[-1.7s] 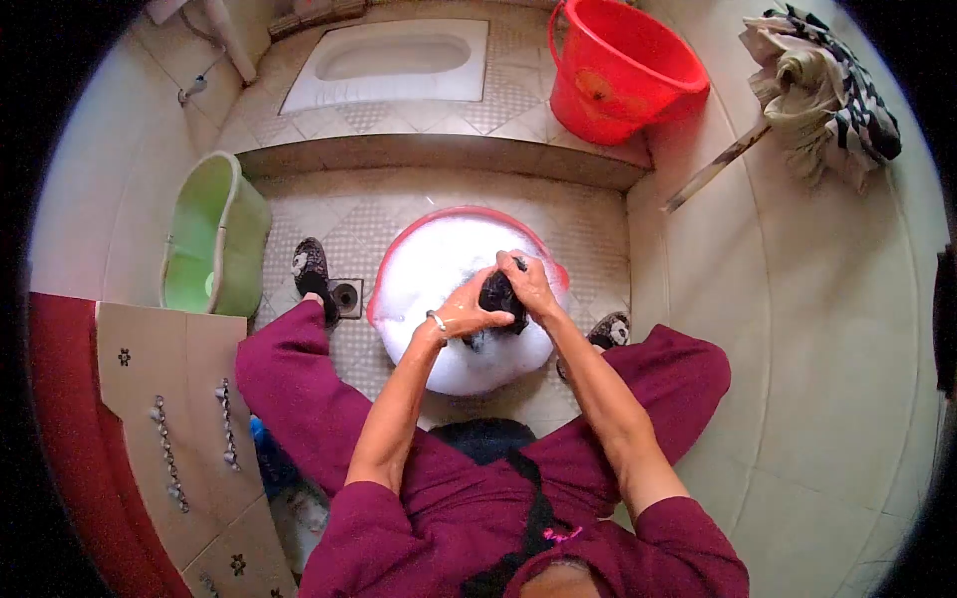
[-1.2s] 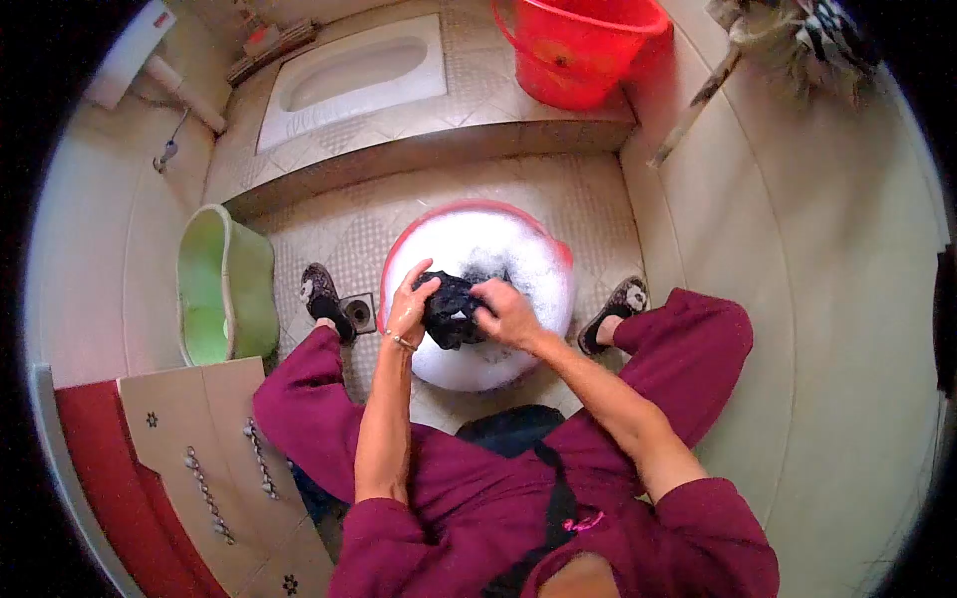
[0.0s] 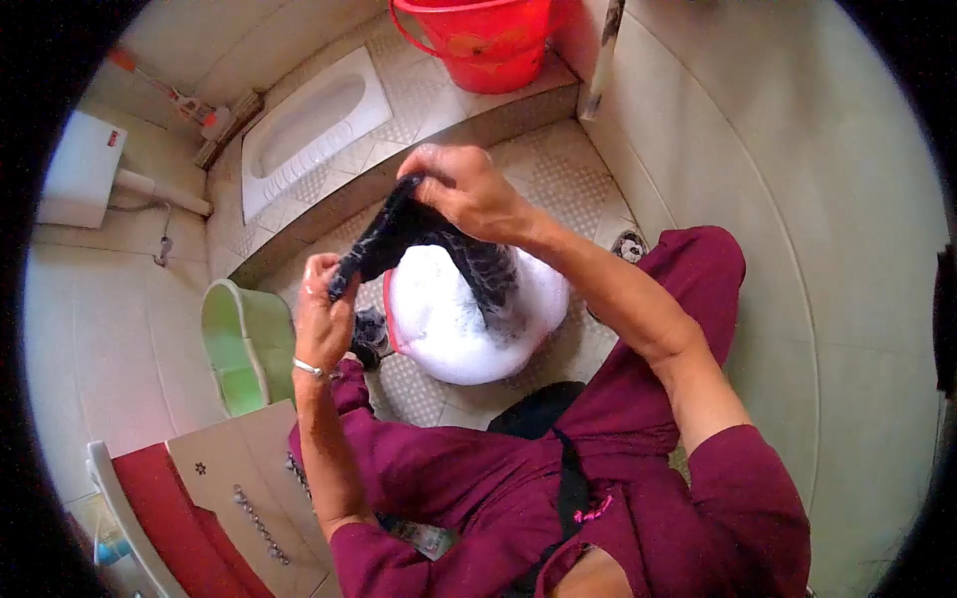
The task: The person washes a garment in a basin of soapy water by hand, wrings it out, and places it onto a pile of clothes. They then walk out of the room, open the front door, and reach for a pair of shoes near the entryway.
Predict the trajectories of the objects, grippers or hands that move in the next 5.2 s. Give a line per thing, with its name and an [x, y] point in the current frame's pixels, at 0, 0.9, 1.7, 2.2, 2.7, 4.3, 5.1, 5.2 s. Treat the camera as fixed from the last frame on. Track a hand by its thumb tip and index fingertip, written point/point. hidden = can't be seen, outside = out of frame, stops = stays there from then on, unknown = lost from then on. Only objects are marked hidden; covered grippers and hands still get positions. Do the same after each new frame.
black wet garment: [434, 239] [415, 308] [452, 274] [468, 273] [491, 311] [487, 304] [493, 315] [483, 307]
left hand: [355, 274]/[352, 269] [373, 279]/[383, 266] [369, 285]/[386, 270] [450, 261]/[430, 255] [458, 282]/[459, 286] [447, 281]/[458, 279] stops
right hand: [415, 186]/[407, 180] [462, 304]/[447, 284] [500, 268]/[505, 263] [481, 239]/[482, 224] [485, 277]/[488, 269] [453, 272]/[460, 278] [453, 270]/[458, 275] [455, 264]/[460, 270]

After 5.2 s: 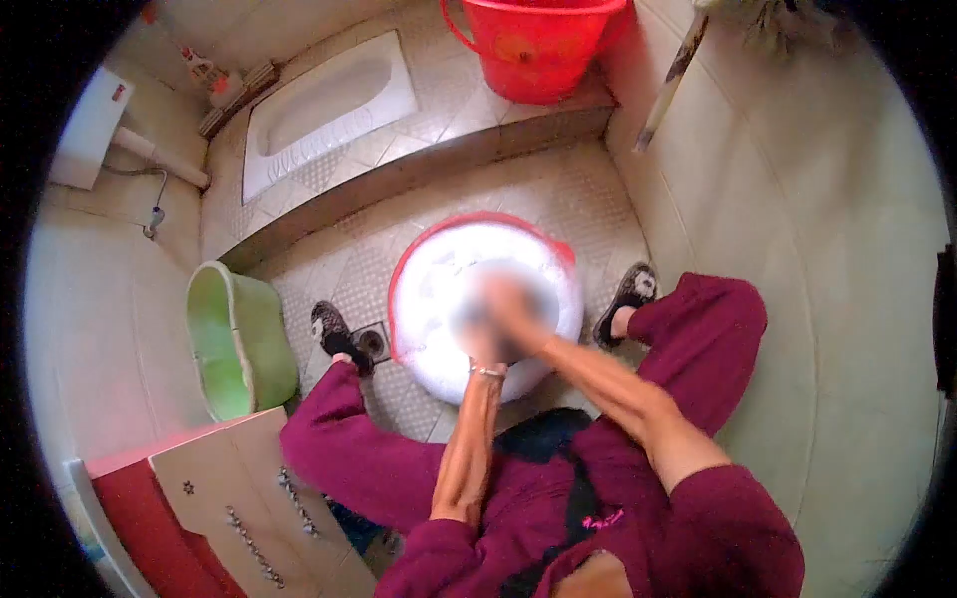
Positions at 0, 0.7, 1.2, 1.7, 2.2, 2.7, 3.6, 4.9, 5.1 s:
black wet garment: [505, 332] [512, 318] [513, 339] [500, 336] [460, 319] [487, 308] [503, 319] [499, 344] [508, 336]
left hand: [474, 302]/[485, 301] [450, 310]/[466, 317] [488, 307]/[495, 306] [499, 327]/[492, 306] [440, 326]/[435, 296] [449, 322]/[459, 300] [478, 309]/[483, 318] [484, 309]/[490, 316] [502, 304]/[511, 310]
right hand: [481, 284]/[485, 289] [465, 323]/[467, 318] [493, 282]/[500, 290] [477, 291]/[479, 300] [505, 320]/[497, 306] [512, 285]/[505, 282] [471, 323]/[479, 322] [473, 324]/[480, 324] [508, 291]/[516, 295]

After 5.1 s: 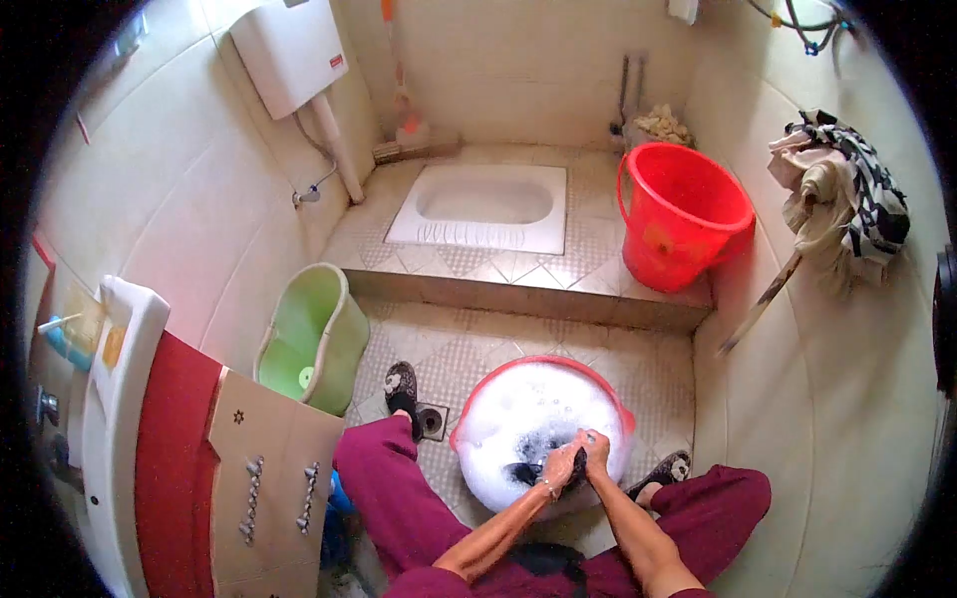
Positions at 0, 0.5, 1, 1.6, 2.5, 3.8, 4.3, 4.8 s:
black wet garment: [559, 466] [562, 473] [567, 462] [546, 483] [548, 481] [563, 464] [564, 469] [558, 453]
left hand: [569, 439]/[570, 447] [560, 438]/[562, 448] [554, 435]/[556, 443] [554, 440]/[555, 445] [546, 437]/[546, 439] [552, 435]/[552, 443] [565, 437]/[564, 443] [541, 430]/[538, 420]
right hand: [576, 432]/[580, 437] [565, 436]/[566, 442] [577, 430]/[580, 434] [546, 448]/[549, 451] [557, 445]/[559, 435] [575, 429]/[577, 436] [575, 430]/[576, 436] [579, 440]/[574, 434]

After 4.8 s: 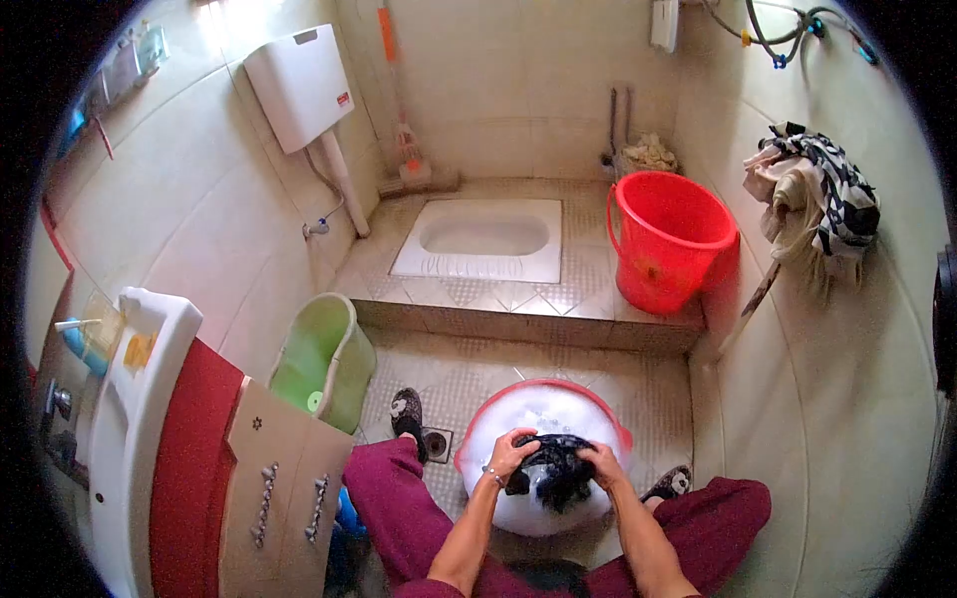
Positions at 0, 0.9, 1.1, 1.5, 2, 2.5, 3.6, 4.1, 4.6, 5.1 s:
black wet garment: [556, 466] [553, 460] [556, 464] [547, 463] [538, 461] [556, 446] [561, 463] [564, 462] [561, 462] [570, 459]
left hand: [540, 444]/[537, 435] [548, 433]/[554, 429] [562, 451]/[563, 442] [549, 451]/[553, 446] [509, 427]/[513, 430] [528, 435]/[519, 414] [554, 419]/[564, 425] [560, 437]/[559, 436] [545, 430]/[547, 425] [547, 441]/[544, 449]
right hand: [577, 454]/[572, 449] [568, 429]/[568, 434] [566, 431]/[565, 430] [569, 467]/[573, 453] [576, 478]/[578, 459] [598, 439]/[597, 434] [563, 446]/[568, 427] [573, 432]/[575, 438] [574, 464]/[576, 467] [549, 455]/[552, 452]

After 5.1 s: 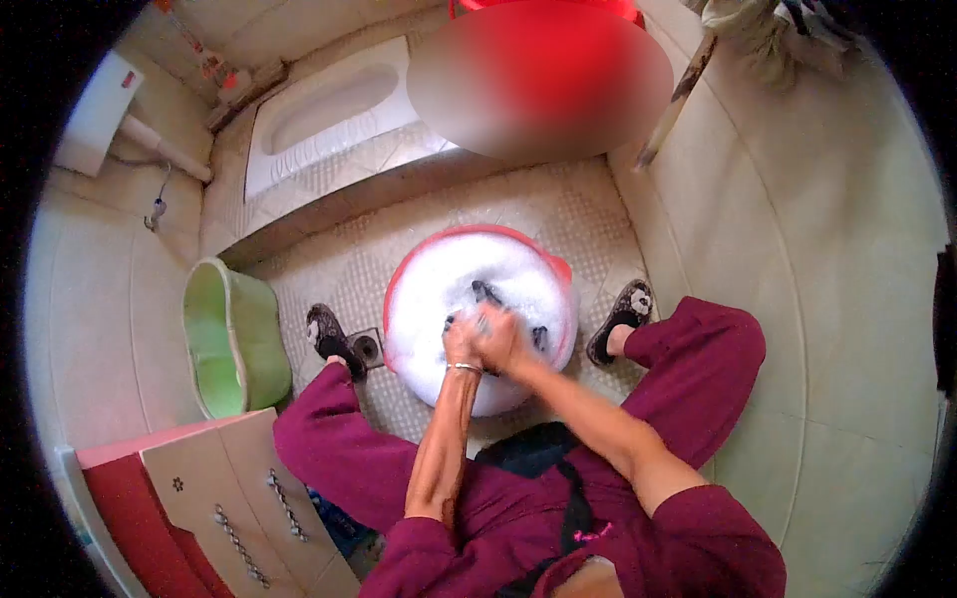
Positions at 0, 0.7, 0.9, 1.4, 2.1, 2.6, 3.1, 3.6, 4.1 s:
black wet garment: [501, 326] [498, 340] [507, 328] [510, 349] [508, 331] [511, 335] [490, 334] [510, 334] [510, 351]
left hand: [466, 312]/[467, 322] [468, 306]/[479, 311] [455, 308]/[464, 324] [491, 316]/[499, 319] [462, 306]/[478, 312] [508, 342]/[494, 317] [464, 312]/[475, 310] [473, 317]/[482, 318] [485, 317]/[503, 316]
right hand: [471, 334]/[475, 328] [489, 316]/[492, 305] [461, 355]/[468, 343] [496, 306]/[502, 311] [479, 322]/[489, 327] [489, 312]/[492, 310] [513, 318]/[506, 305] [468, 336]/[476, 332] [500, 298]/[508, 305]

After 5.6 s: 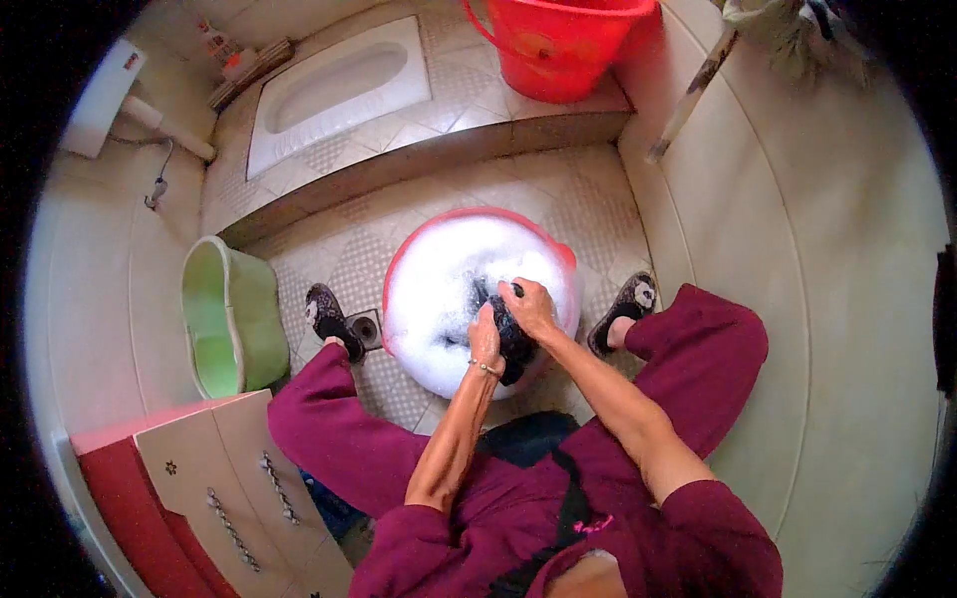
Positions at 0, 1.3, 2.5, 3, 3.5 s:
left hand: [485, 302]/[500, 302] [488, 303]/[504, 305] [485, 295]/[503, 293] [493, 287]/[480, 273] [479, 276]/[489, 279]
right hand: [502, 286]/[513, 291] [498, 287]/[505, 293] [502, 279]/[516, 284] [512, 293]/[514, 268] [507, 283]/[510, 278]

